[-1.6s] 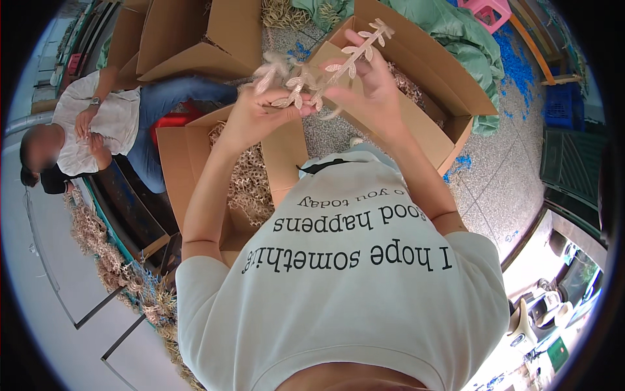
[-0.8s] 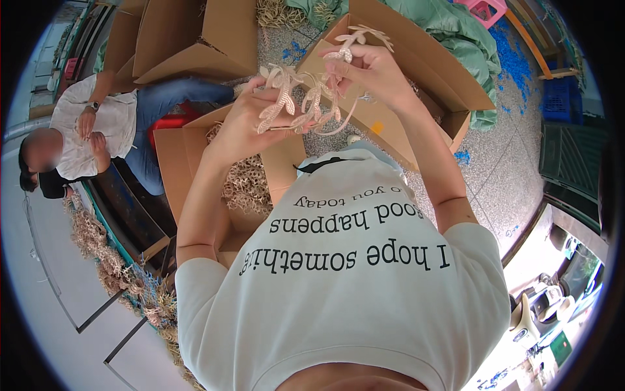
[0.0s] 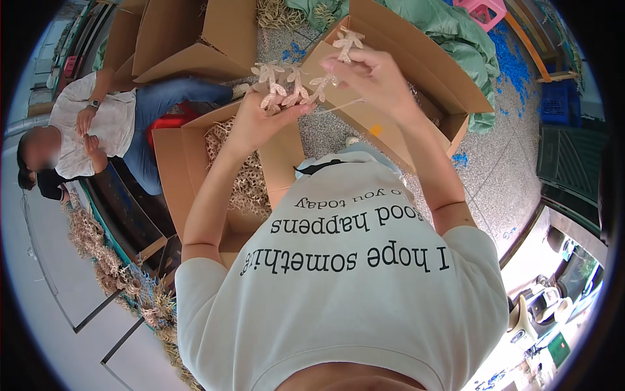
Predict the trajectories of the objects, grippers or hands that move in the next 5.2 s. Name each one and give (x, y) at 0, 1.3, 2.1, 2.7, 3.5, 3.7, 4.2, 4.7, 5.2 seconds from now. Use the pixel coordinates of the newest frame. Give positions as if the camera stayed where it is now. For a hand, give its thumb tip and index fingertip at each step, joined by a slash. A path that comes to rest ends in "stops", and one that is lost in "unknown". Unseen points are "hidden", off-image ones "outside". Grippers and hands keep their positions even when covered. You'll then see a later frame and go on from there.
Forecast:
beige leaf-shaped ribbon: (301, 88) (307, 95) (308, 87) (317, 98) (311, 84) (312, 81) (311, 82) (314, 89) (304, 85)
left hand: (308, 113)/(307, 97) (306, 132)/(302, 117) (307, 118)/(309, 102) (313, 136)/(314, 114) (285, 138)/(296, 100) (290, 139)/(310, 94) (320, 116)/(322, 101) (321, 123)/(323, 106) (302, 132)/(303, 104)
right hand: (328, 72)/(326, 66) (339, 71)/(325, 68) (352, 66)/(343, 48) (353, 59)/(344, 56) (346, 65)/(340, 57) (338, 64)/(335, 50) (359, 57)/(349, 49) (343, 61)/(335, 58) (329, 78)/(324, 58)

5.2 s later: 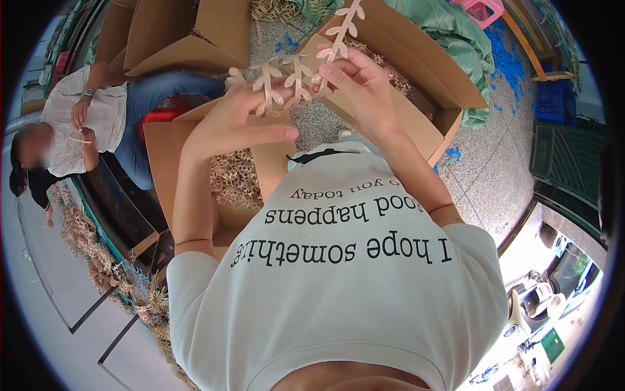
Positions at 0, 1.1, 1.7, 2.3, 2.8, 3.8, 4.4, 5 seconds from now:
left hand: (296, 124)/(297, 95) (305, 101)/(302, 90) (307, 106)/(304, 92) (304, 107)/(297, 96) (297, 110)/(295, 98) (312, 100)/(313, 85) (311, 116)/(313, 101) (303, 130)/(300, 116)
right hand: (324, 69)/(319, 49) (542, 99)/(541, 20) (357, 18)/(342, 23) (340, 27)/(337, 25) (321, 44)/(320, 47) (350, 25)/(333, 32) (350, 28)/(347, 23) (329, 53)/(322, 50)

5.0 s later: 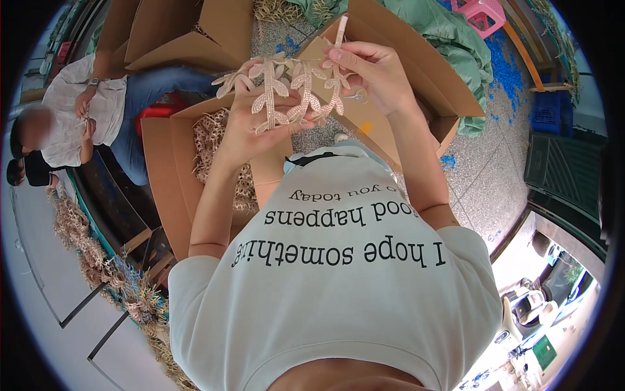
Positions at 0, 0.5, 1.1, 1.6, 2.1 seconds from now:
beige leaf-shaped ribbon: (301, 88) (269, 93) (199, 123) (177, 128) (184, 85)
left hand: (304, 130)/(302, 116) (286, 126)/(288, 106) (222, 151)/(221, 136) (198, 152)/(195, 143) (200, 104)/(200, 96)
right hand: (334, 55)/(327, 53) (291, 61)/(288, 51) (221, 82)/(218, 79) (193, 91)/(191, 88) (197, 51)/(203, 28)

